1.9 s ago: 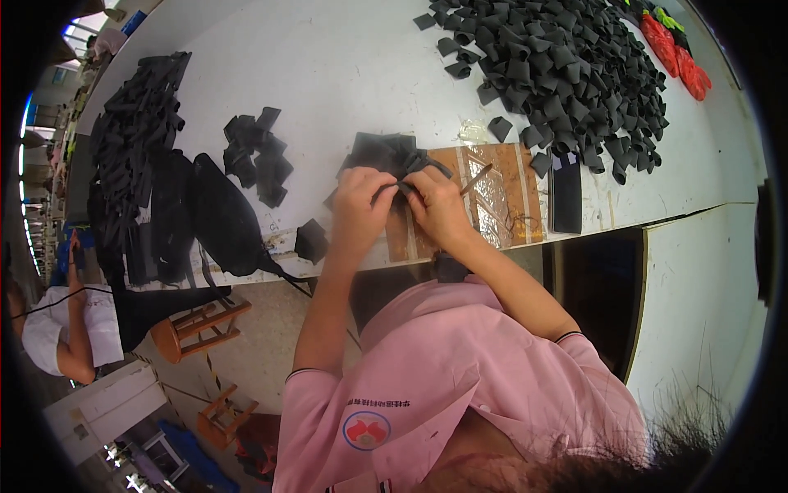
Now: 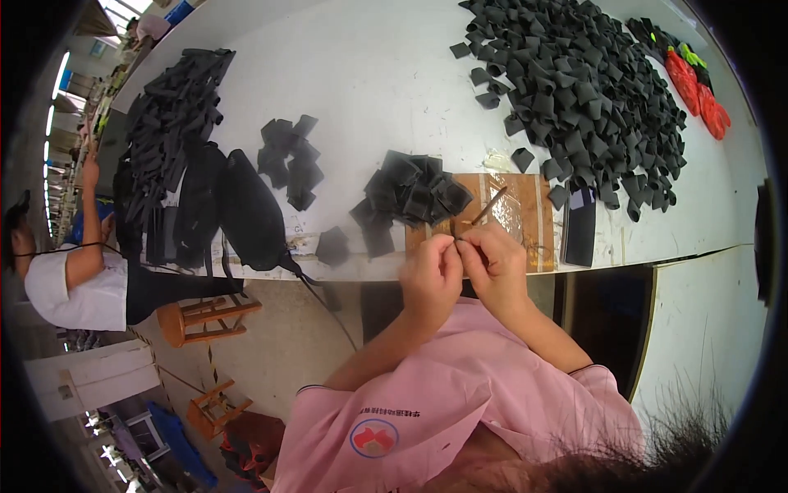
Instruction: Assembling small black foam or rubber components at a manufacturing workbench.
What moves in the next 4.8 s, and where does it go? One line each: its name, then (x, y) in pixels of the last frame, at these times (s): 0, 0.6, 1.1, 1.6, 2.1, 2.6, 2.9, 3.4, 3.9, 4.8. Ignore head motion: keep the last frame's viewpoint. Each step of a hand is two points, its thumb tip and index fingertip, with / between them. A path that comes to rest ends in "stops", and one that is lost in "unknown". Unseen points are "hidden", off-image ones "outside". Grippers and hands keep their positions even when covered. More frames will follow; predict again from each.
small black fabric sleeve: (457, 239) (487, 220) (479, 200) (464, 190) (481, 188) (473, 197) (489, 180) (470, 189) (486, 194) hidden
left hand: (447, 247)/(444, 243) (462, 202)/(471, 196) (459, 192)/(460, 173) (429, 177)/(433, 168) (452, 179)/(449, 173) (447, 188)/(445, 184) (453, 167)/(454, 162) (440, 180)/(439, 175) (476, 198)/(479, 180) (431, 276)/(423, 267)
right hand: (462, 247)/(464, 241) (506, 203)/(496, 223) (493, 182)/(487, 204) (487, 203)/(499, 178) (492, 205)/(500, 175) (491, 206)/(483, 183) (499, 200)/(495, 176) (494, 200)/(494, 182) (490, 209)/(500, 201) (510, 254)/(500, 260)

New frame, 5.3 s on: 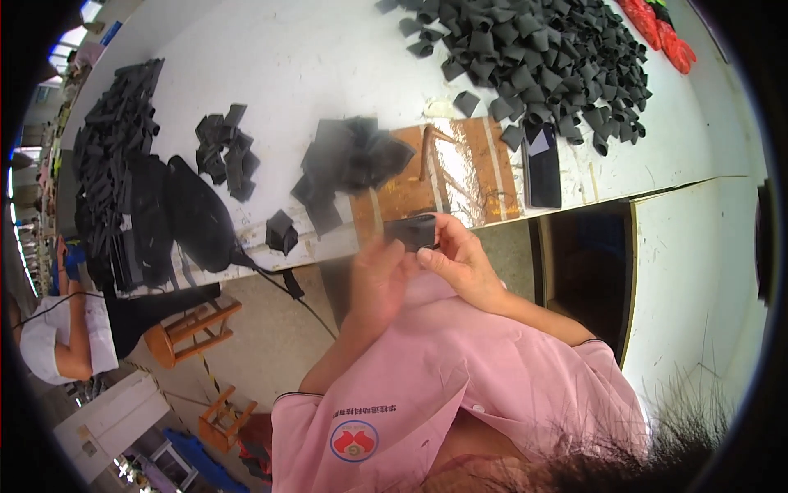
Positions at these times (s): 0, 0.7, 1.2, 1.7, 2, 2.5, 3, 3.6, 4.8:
small black fabric sleeve: (411, 232) (430, 206) (435, 190) (422, 172) (414, 158) (413, 152) (392, 145) (396, 154) hidden
left hand: (400, 245)/(402, 235) (426, 215)/(425, 212) (420, 195)/(413, 187) (390, 158)/(405, 141) (384, 151)/(402, 139) (396, 154)/(386, 126) (355, 143)/(361, 130) (394, 162)/(400, 153) (364, 183)/(372, 176)
right hand: (424, 245)/(420, 232) (448, 206)/(458, 194) (445, 196)/(444, 189) (436, 136)/(435, 166) (424, 128)/(425, 157) (420, 133)/(422, 158) (419, 165)/(431, 143) (427, 160)/(439, 154) (414, 205)/(427, 191)

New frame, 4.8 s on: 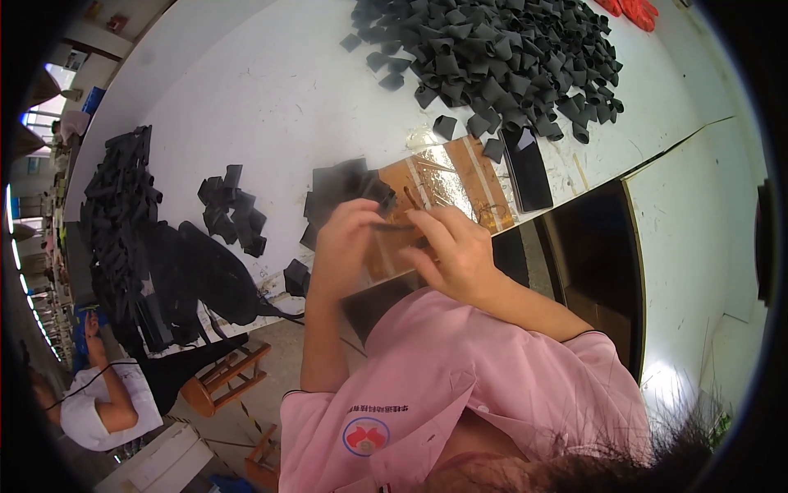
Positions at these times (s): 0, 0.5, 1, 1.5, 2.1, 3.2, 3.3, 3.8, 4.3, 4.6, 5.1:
small black fabric sleeve: (390, 226) (409, 231) (407, 223) (410, 218) (404, 190) (448, 80) (489, 36) hidden hidden hidden hidden
small black fabric sleeve: hidden hidden hidden hidden hidden hidden hidden (356, 194) (402, 229) (409, 236) (407, 222)
left hand: (365, 227)/(370, 219) (395, 235)/(396, 230) (399, 225)/(391, 218) (388, 219)/(386, 200) (393, 196)/(378, 163) (357, 185)/(361, 188) (362, 181)/(358, 185) (361, 196)/(352, 195) (373, 220)/(379, 216) (387, 229)/(390, 228) (402, 226)/(399, 223)
right hand: (412, 242)/(420, 228) (423, 244)/(431, 234) (422, 225)/(425, 221) (422, 201)/(424, 219) (418, 194)/(419, 178) (455, 125)/(440, 131) (468, 123)/(450, 136) (414, 238)/(416, 241) (406, 219)/(402, 226) (412, 230)/(413, 228) (420, 230)/(421, 222)

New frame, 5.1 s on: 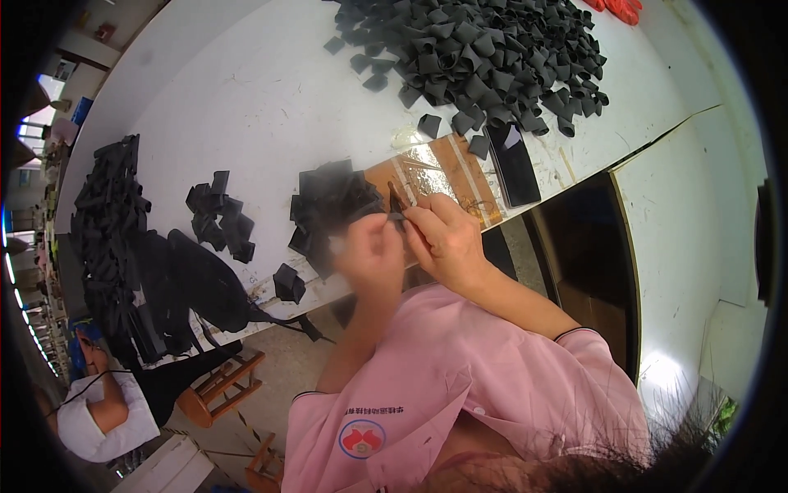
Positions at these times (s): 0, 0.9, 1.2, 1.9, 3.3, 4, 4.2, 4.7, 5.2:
small black fabric sleeve: (396, 217) (392, 191) (395, 192) (378, 208) hidden hidden hidden hidden hidden
left hand: (391, 222)/(388, 218) (361, 191)/(370, 171) (373, 187)/(361, 159) (350, 198)/(352, 191) (387, 243)/(379, 230) (379, 235)/(383, 236) (385, 236)/(386, 236) (382, 232)/(374, 225) (381, 227)/(379, 216)
right hand: (409, 225)/(410, 217) (391, 163)/(397, 190) (402, 168)/(404, 176) (401, 199)/(404, 185) (403, 210)/(393, 225) (402, 226)/(400, 225) (405, 226)/(411, 214) (399, 236)/(398, 225) (411, 211)/(407, 219)

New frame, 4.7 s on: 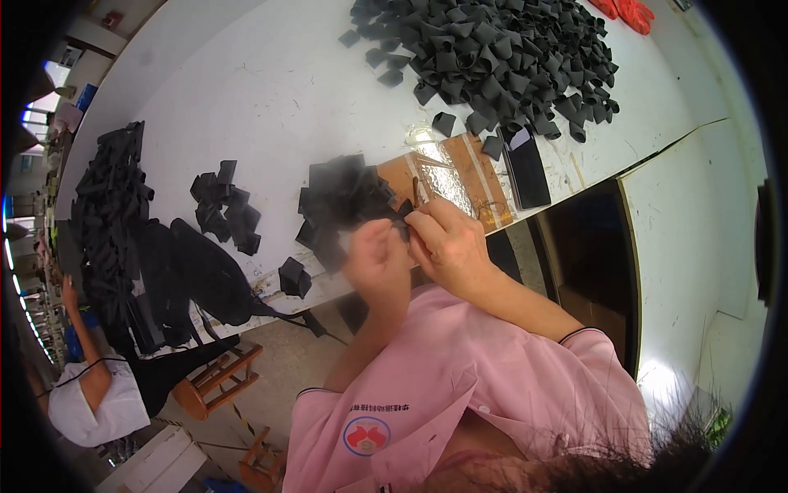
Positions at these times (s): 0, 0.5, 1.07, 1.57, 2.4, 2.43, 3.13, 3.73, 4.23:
small black fabric sleeve: (403, 222) (415, 220) (411, 201) (407, 198) (503, 37) (503, 37) hidden hidden hidden
small black fabric sleeve: hidden hidden hidden hidden hidden hidden (387, 244) (426, 236) (405, 218)
left hand: (396, 229)/(388, 222) (396, 224)/(395, 213) (383, 205)/(394, 185) (380, 185)/(378, 168) (370, 192)/(364, 190) (376, 195)/(366, 194) (386, 224)/(394, 225) (406, 235)/(408, 232) (400, 225)/(398, 222)
right hand: (413, 234)/(413, 223) (428, 209)/(424, 217) (419, 173)/(422, 199) (413, 212)/(426, 180) (453, 136)/(442, 150) (455, 138)/(443, 151) (403, 255)/(399, 231) (430, 217)/(429, 221) (415, 227)/(418, 219)

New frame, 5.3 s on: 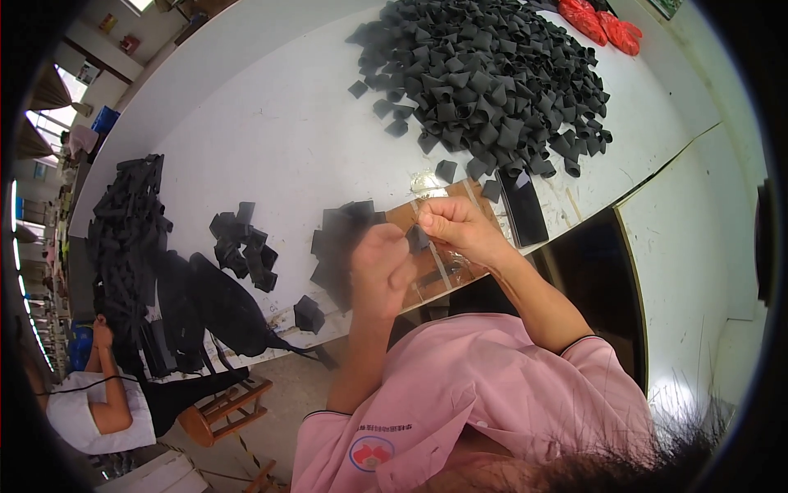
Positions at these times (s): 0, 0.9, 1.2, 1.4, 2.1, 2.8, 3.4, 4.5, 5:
small black fabric sleeve: (417, 237) (400, 240) (411, 236) (408, 236) hidden hidden hidden hidden hidden
small black fabric sleeve: hidden hidden hidden hidden (381, 229) (407, 254) (417, 265) (393, 233) (403, 235)
left hand: (401, 244)/(398, 228) (380, 238)/(378, 226) (397, 236)/(401, 221) (396, 240)/(400, 227) (400, 249)/(389, 245) (397, 258)/(392, 253) (396, 266)/(391, 250) (361, 236)/(366, 229) (398, 241)/(397, 229)
right hand: (420, 217)/(426, 238) (418, 241)/(429, 235) (419, 244)/(422, 232) (417, 240)/(422, 233) (456, 234)/(444, 243) (417, 258)/(420, 249) (421, 248)/(427, 269) (415, 240)/(423, 225) (424, 244)/(428, 234)

